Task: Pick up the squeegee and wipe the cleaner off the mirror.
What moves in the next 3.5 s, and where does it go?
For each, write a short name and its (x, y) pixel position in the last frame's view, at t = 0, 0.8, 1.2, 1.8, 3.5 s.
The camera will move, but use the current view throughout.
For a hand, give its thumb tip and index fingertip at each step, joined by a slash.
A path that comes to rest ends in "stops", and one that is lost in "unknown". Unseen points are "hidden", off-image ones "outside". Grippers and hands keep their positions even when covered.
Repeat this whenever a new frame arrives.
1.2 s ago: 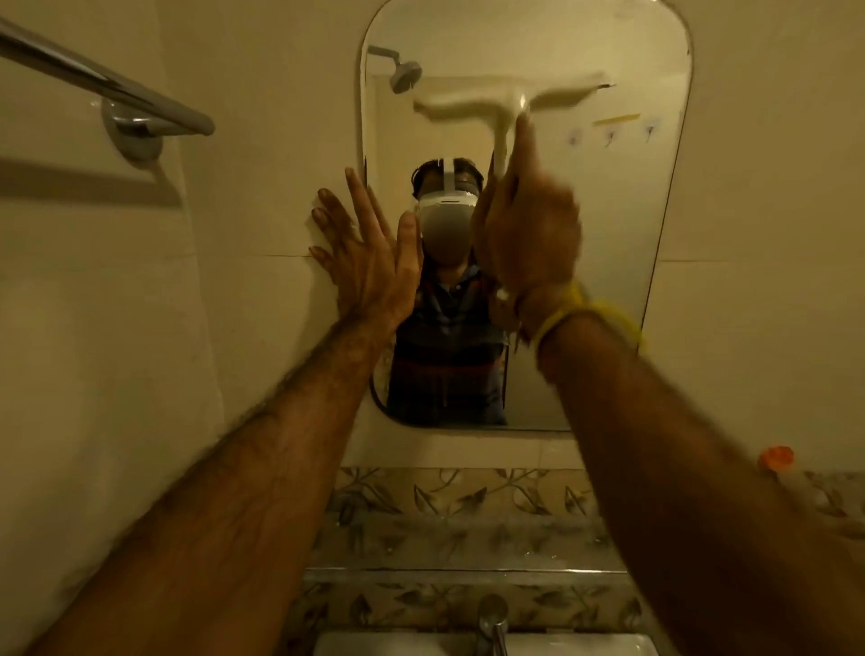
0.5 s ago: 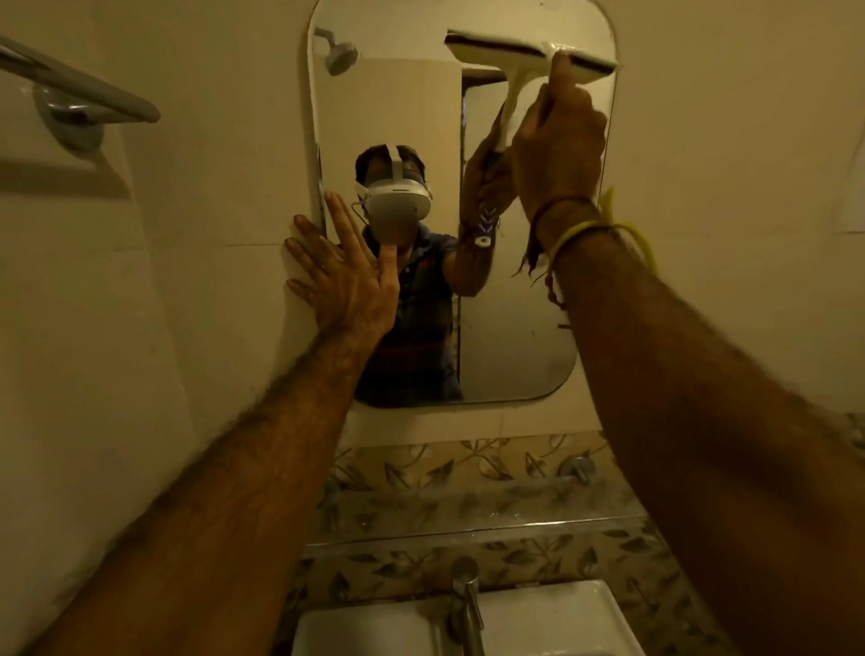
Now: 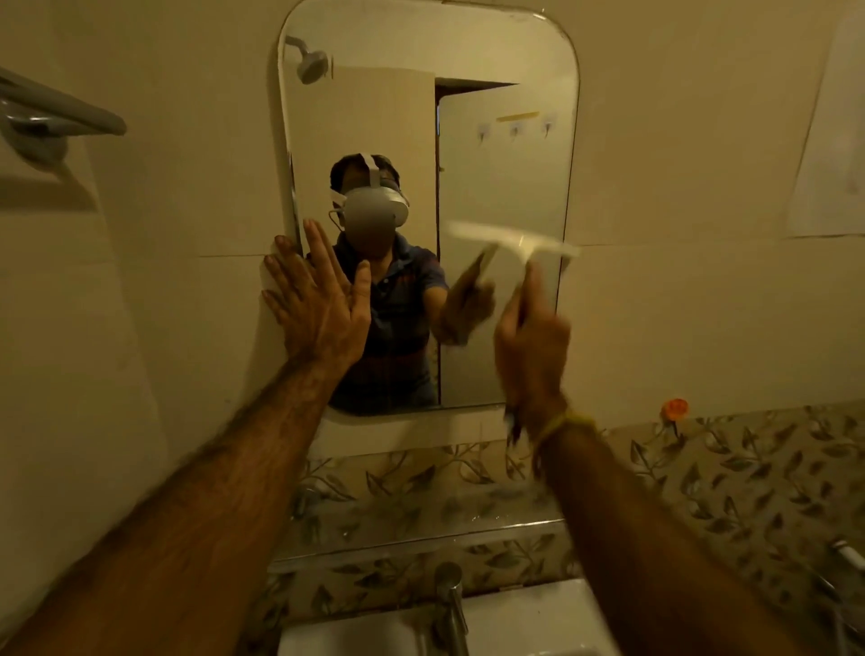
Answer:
white squeegee: (527, 252) (406, 356) (359, 430) (534, 500) outside
left hand: (366, 273)/(306, 233) (319, 319)/(298, 265) (318, 377)/(296, 330) (463, 545)/(438, 485) outside
right hand: (514, 285)/(531, 249) (385, 398)/(417, 365) (353, 444)/(348, 426) (537, 524)/(538, 519) outside

